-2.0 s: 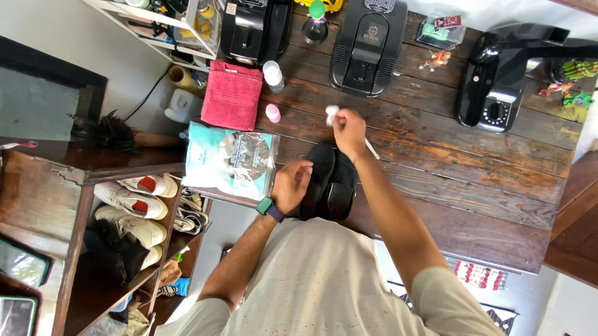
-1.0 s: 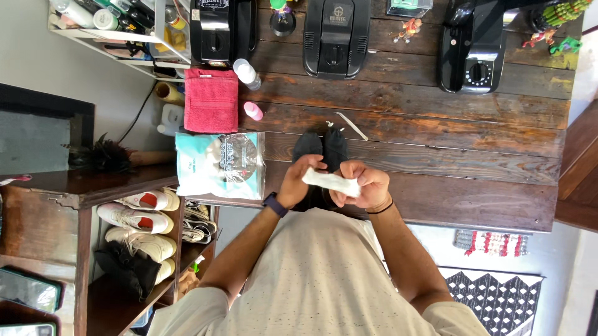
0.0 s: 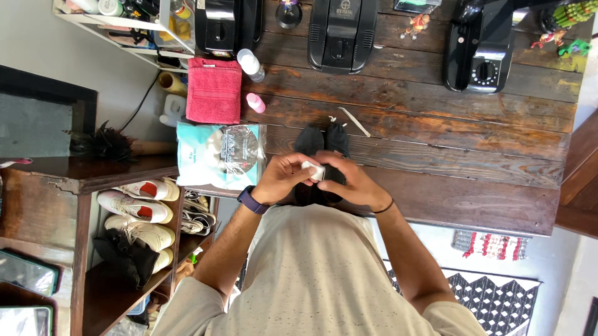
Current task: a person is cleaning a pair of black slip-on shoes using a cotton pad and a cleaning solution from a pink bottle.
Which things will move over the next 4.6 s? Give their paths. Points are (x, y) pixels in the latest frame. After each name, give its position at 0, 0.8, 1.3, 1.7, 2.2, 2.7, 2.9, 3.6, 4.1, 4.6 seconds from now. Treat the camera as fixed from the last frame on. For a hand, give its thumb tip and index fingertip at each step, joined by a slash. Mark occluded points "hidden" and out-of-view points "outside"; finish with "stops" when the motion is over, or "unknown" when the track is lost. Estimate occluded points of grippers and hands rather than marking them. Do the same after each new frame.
white cotton wad: (314, 172) (318, 214) (348, 161) (356, 154) (336, 143) (332, 157) (336, 160) (334, 152) (329, 147) (329, 159)
small white cotton piece: hidden hidden (322, 153) (301, 98) (296, 85) stops
left hand: (315, 169)/(318, 162) (325, 208)/(320, 218) (321, 145)/(327, 156) (293, 90)/(294, 97) (335, 140)/(332, 133) (327, 149)/(325, 143) (325, 155)/(329, 153) (336, 162)/(317, 135) (327, 154)/(319, 147) (329, 170)/(332, 156)
right hand: (319, 188)/(313, 155) (326, 216)/(333, 217) (349, 140)/(341, 153) (379, 127)/(360, 138) (370, 129)/(340, 125) (354, 134)/(330, 132) (341, 143)/(334, 133) (334, 146)/(341, 124) (325, 166)/(327, 150) (329, 171)/(330, 158)

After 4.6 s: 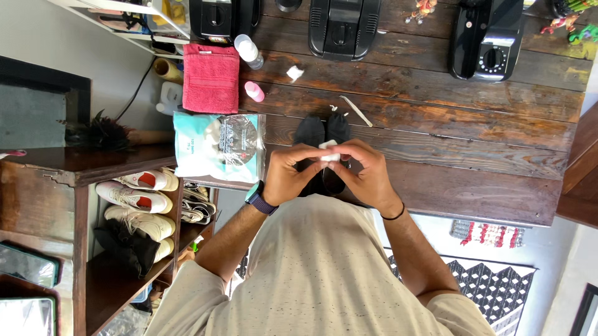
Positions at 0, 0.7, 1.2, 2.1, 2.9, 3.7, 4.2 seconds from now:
left hand: (329, 162)/(332, 148) (329, 162)/(328, 154) (330, 155)/(329, 147) (332, 160)/(329, 156) (325, 162)/(323, 155) (325, 156)/(322, 153) (267, 99)/(236, 82)
right hand: (329, 163)/(330, 150) (332, 163)/(336, 153) (334, 152)/(338, 145) (343, 148)/(338, 144) (327, 162)/(329, 149) stops

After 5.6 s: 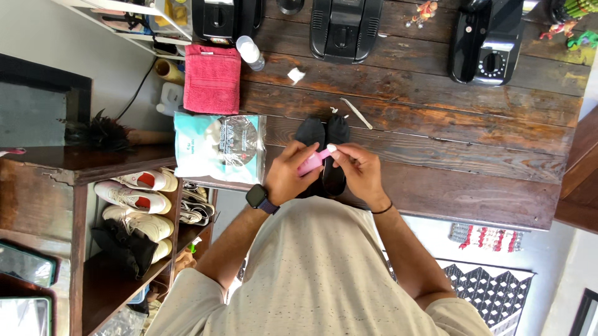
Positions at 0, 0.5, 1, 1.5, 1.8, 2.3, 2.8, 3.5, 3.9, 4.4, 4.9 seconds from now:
white cotton wad: (332, 148) (323, 156) (321, 158) (322, 158) (320, 159) (320, 161) (319, 160) (320, 150) (335, 136) (352, 132) (336, 149)
small pink bottle: (311, 163) (316, 161) (317, 163) (314, 163) (314, 163) (315, 164) (312, 164) (301, 172) (319, 172) (334, 167) (325, 168)
pink bottle cap: hidden (335, 183) (335, 184) hidden hidden hidden hidden hidden (338, 162) (354, 158) (337, 163)
left hand: (319, 166)/(317, 145) (309, 161)/(309, 158) (309, 167)/(310, 162) (308, 169)/(309, 161) (307, 171)/(308, 162) (306, 171)/(308, 165) (307, 171)/(305, 165) (317, 178)/(307, 178) (330, 178)/(319, 177) (341, 174)/(336, 162) (340, 175)/(326, 164)
right hand: (332, 152)/(332, 146) (325, 155)/(322, 159) (324, 157)/(321, 161) (327, 156)/(323, 161) (325, 157)/(321, 162) (323, 161)/(319, 164) (324, 159)/(320, 163) (321, 157)/(318, 162) (343, 135)/(337, 139) (361, 135)/(354, 140) (346, 147)/(338, 151)

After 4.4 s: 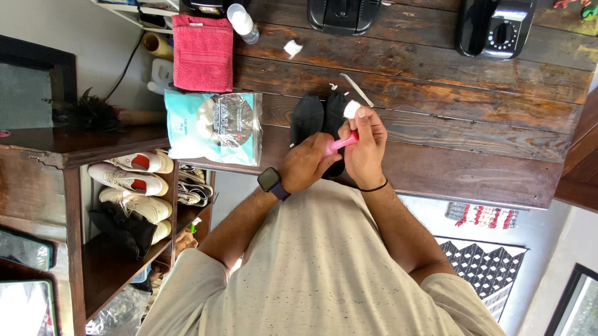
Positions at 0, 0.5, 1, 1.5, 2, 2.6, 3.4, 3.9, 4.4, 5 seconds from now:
white cotton wad: (351, 109) (334, 128) (341, 137) (342, 136) (354, 141) (352, 142) (369, 149) (352, 124) (347, 119) (378, 150)
small pink bottle: (332, 147) (322, 147) (301, 132) (301, 133) (254, 99) (251, 69) (251, 77) stops
pink bottle cap: (352, 137) (335, 142) (308, 120) (307, 126) (252, 89) (248, 64) (246, 72) stops
black slip-on shoe: (335, 130) (335, 130) (335, 130) (335, 130) (335, 130) (335, 130) (343, 136) (343, 187) (315, 180) (337, 227)
left hand: (339, 154)/(334, 141) (338, 155)/(323, 144) (322, 137)/(305, 127) (314, 132)/(308, 138) (243, 90)/(264, 114) (260, 75)/(246, 61) (340, 129)/(349, 121) (307, 176)/(313, 154) (308, 242)/(298, 226) (329, 148)/(332, 128)
right hand: (360, 112)/(353, 118) (344, 125)/(336, 130) (352, 133)/(345, 136) (352, 136)/(345, 138) (364, 141)/(356, 143) (359, 141)/(352, 143) (374, 150)/(374, 150) (337, 160)/(360, 124) (333, 156)/(355, 119) (382, 148)/(387, 147)

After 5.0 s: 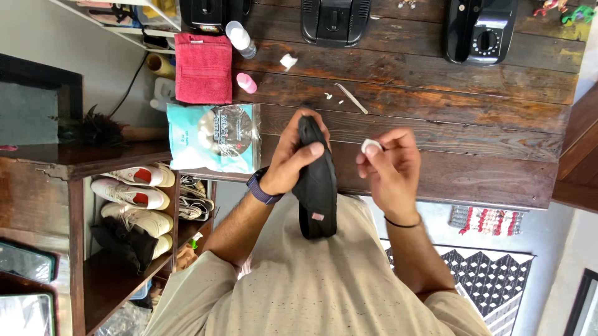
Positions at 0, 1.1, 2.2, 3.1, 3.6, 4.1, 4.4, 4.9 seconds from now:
white cotton wad: (370, 147) (354, 174) (372, 137) (351, 148) (359, 174) (345, 146) (343, 153) (344, 168)
black slip-on shoe: (317, 178) (324, 176) (331, 185) (334, 178) (330, 169) (330, 172) (329, 169) (330, 165)
left hand: (321, 143)/(324, 125) (333, 155)/(340, 133) (342, 167)/(345, 146) (339, 153)/(348, 137) (331, 141)/(341, 129) (331, 143)/(343, 128) (327, 140)/(337, 129) (326, 136)/(336, 125)
right hand: (373, 145)/(379, 144) (355, 176)/(357, 161) (371, 134)/(371, 126) (353, 149)/(358, 144) (353, 170)/(359, 168) (346, 144)/(351, 141) (345, 152)/(350, 149) (345, 167)/(350, 165)

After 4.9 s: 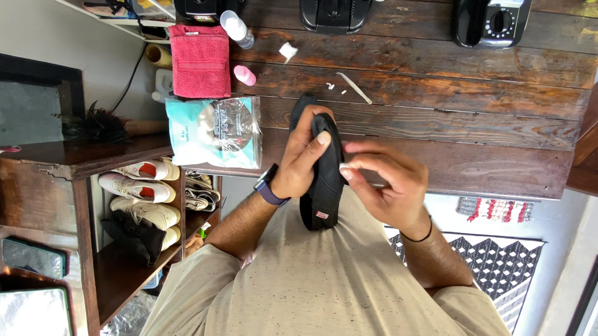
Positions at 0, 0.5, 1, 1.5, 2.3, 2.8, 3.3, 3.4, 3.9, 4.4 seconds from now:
white cotton wad: (344, 168) (362, 170) (345, 171) (338, 177) (326, 190) (330, 175) (334, 166) (334, 158) (346, 96) (323, 174)
black slip-on shoe: (324, 174) (317, 165) (314, 173) (307, 175) (308, 176) (314, 177) (318, 181) (319, 182) (318, 185) (308, 176)
left hand: (325, 134)/(336, 121) (321, 147)/(323, 111) (313, 149)/(329, 104) (315, 177)/(317, 106) (311, 163)/(312, 111) (321, 163)/(321, 114) (329, 171)/(329, 120) (330, 173)/(330, 121) (329, 180)/(331, 121) (317, 179)/(312, 112)
right hand: (345, 167)/(350, 164) (367, 173)/(367, 167) (348, 171)/(352, 158) (337, 183)/(342, 165) (327, 188)/(330, 182) (330, 176)/(333, 171) (334, 163)/(341, 159) (338, 151)/(341, 150) (346, 93)/(347, 90) (323, 175)/(327, 166)

